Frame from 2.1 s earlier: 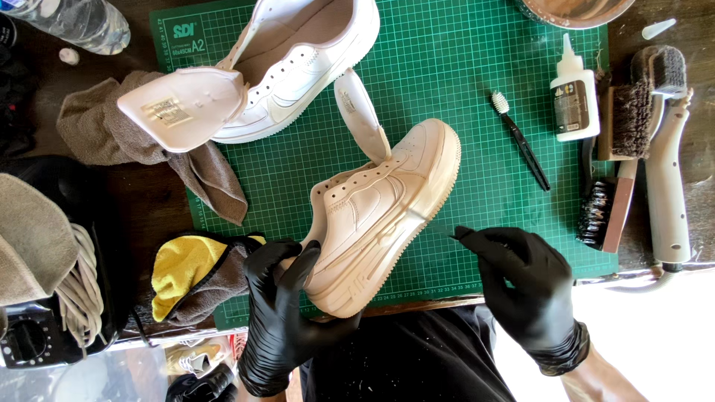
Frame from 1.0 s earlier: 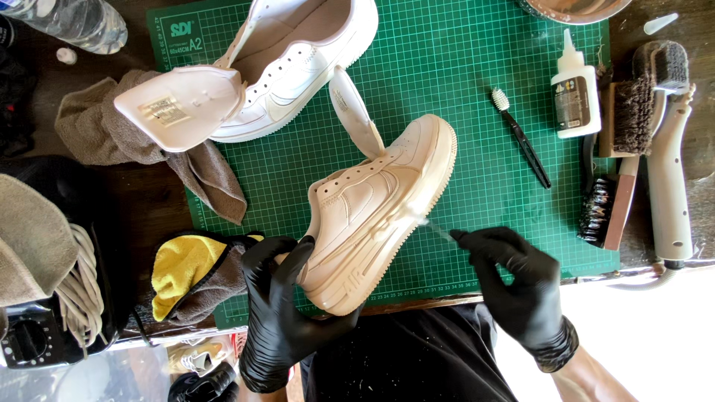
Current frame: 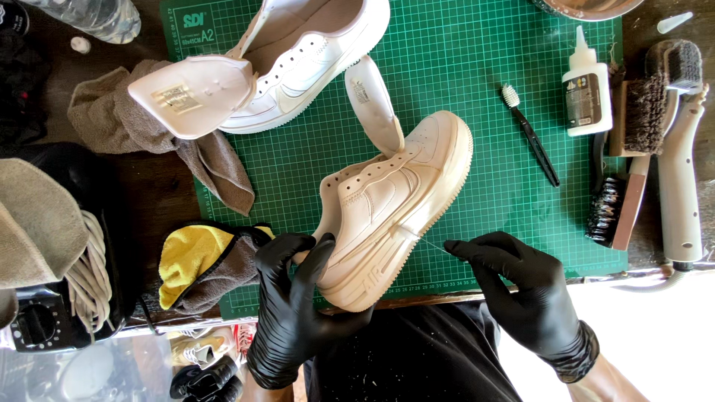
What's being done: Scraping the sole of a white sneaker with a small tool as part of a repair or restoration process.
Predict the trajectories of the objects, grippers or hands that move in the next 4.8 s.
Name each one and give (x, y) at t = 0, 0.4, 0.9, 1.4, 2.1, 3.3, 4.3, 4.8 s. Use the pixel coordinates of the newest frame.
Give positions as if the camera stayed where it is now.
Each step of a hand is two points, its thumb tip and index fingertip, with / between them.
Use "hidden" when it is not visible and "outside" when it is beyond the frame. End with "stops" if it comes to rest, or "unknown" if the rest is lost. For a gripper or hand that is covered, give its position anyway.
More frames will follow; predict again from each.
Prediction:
thin metal scraping knife: (437, 246) (426, 259) (444, 249) (437, 240) (465, 219) (470, 212) stops
right hand: (476, 257)/(452, 244) (465, 271)/(440, 258) (464, 266)/(452, 256) (463, 261)/(446, 245) (499, 237)/(480, 232) (515, 231)/(484, 214) (521, 235)/(487, 214) (519, 229)/(489, 216)

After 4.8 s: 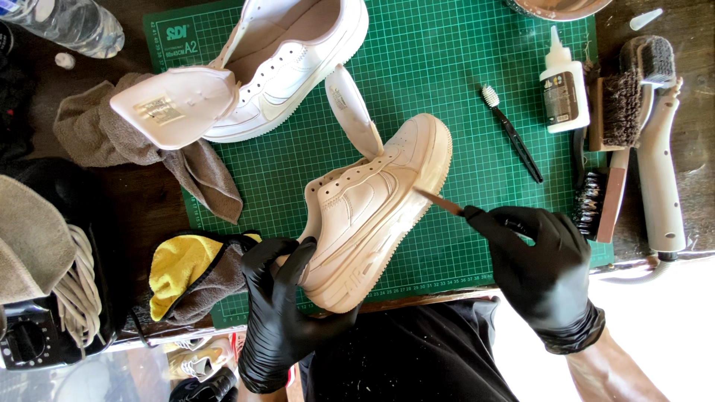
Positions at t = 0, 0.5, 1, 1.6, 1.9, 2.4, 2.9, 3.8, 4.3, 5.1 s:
thin metal scraping knife: (454, 209) (466, 188) (467, 199) (458, 212) (462, 203) (441, 229) (439, 236) (431, 236) (427, 243) (445, 225)
left hand: (350, 295)/(308, 246) (345, 295)/(310, 245) (347, 298)/(311, 244) (344, 297)/(311, 246) (347, 293)/(309, 245) (356, 295)/(313, 247) (364, 296)/(319, 246) stops
right hand: (500, 225)/(470, 213) (505, 205)/(484, 194) (510, 207)/(483, 198) (504, 221)/(475, 208) (501, 215)/(483, 208) (482, 241)/(457, 229) (483, 247)/(456, 234) (465, 250)/(444, 243) (470, 257)/(442, 244) (490, 244)/(461, 231)

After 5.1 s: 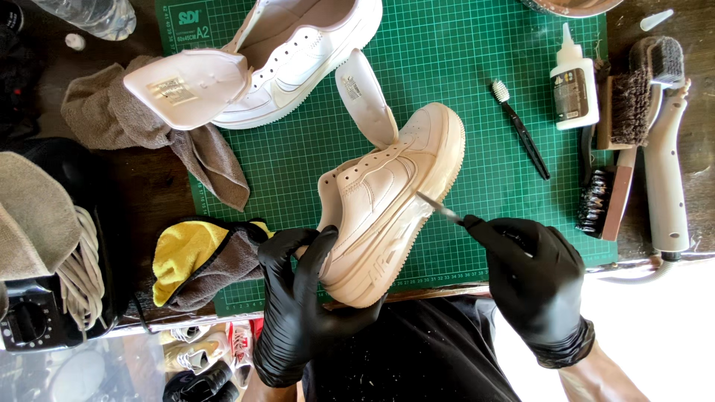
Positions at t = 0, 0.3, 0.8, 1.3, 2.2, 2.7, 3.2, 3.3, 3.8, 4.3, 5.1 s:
thin metal scraping knife: (455, 217) (455, 217) (447, 225) (445, 229) (435, 237) (449, 222) (441, 234) (437, 238) (436, 240) (428, 245) (424, 247)
right hand: (499, 237)/(470, 223) (500, 234)/(470, 222) (492, 243)/(465, 231) (489, 247)/(461, 232) (486, 257)/(450, 236) (488, 242)/(462, 231) (486, 250)/(456, 237) (482, 255)/(452, 242) (484, 259)/(451, 242) (486, 264)/(442, 246) (469, 260)/(438, 249)

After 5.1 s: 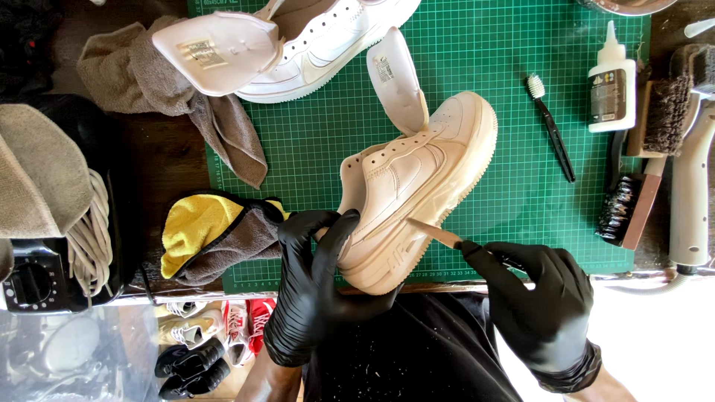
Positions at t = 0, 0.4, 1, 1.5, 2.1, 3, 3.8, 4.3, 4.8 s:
white sneaker with yellowed sole: (416, 193) (411, 191) (414, 192) (414, 192) (414, 193) (411, 194) (413, 193) (411, 191) (402, 189)
thin metal scraping knife: (450, 240) (481, 224) (458, 233) (449, 237) (454, 240) (452, 244) (453, 246) (467, 242) (489, 181)
left hand: (391, 276)/(349, 214) (389, 275)/(340, 212) (388, 272)/(346, 212) (392, 277)/(346, 213) (392, 274)/(346, 212) (388, 274)/(345, 216) (394, 273)/(344, 213) (390, 275)/(339, 213) (379, 272)/(334, 207)
right hand: (497, 257)/(465, 243) (518, 245)/(495, 232) (497, 255)/(474, 242) (494, 254)/(464, 240) (502, 262)/(470, 245) (499, 264)/(470, 250) (487, 263)/(468, 257) (493, 261)/(479, 258) (506, 201)/(498, 190)

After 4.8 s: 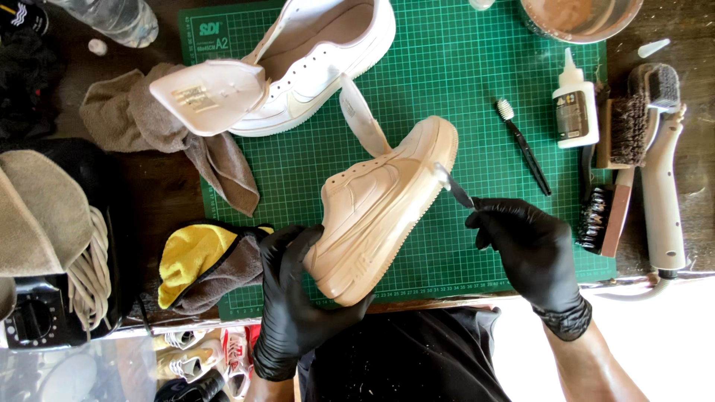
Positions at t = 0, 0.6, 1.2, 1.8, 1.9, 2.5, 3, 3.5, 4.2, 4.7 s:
thin metal scraping knife: (465, 199) (475, 188) (484, 186) (478, 184) (474, 189) (434, 233) (425, 248) (427, 247) (454, 220) (446, 239)
right hand: (482, 216)/(474, 207) (497, 205)/(488, 198) (505, 202)/(497, 194) (500, 198)/(490, 190) (499, 204)/(489, 196) (472, 249)/(450, 242) (471, 262)/(441, 253) (468, 261)/(441, 252) (497, 245)/(470, 230) (483, 257)/(462, 247)

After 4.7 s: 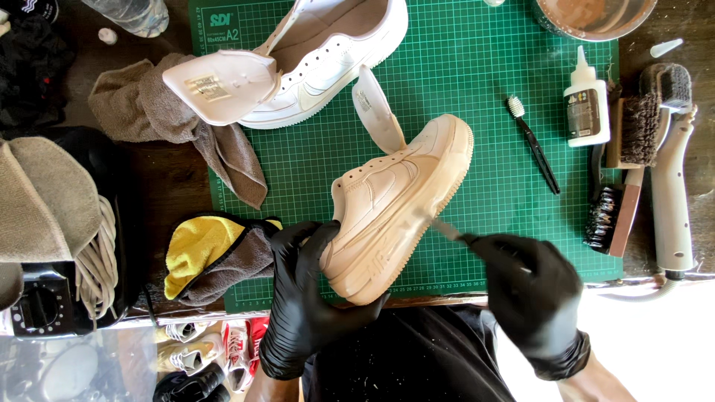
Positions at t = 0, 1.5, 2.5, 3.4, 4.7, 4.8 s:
thin metal scraping knife: (457, 234) (466, 228) (488, 201) (475, 206) (468, 217) (465, 223)
right hand: (494, 253)/(473, 242) (490, 253)/(476, 246) (511, 220)/(500, 211) (517, 226)/(490, 211) (511, 232)/(485, 221) (511, 239)/(482, 226)

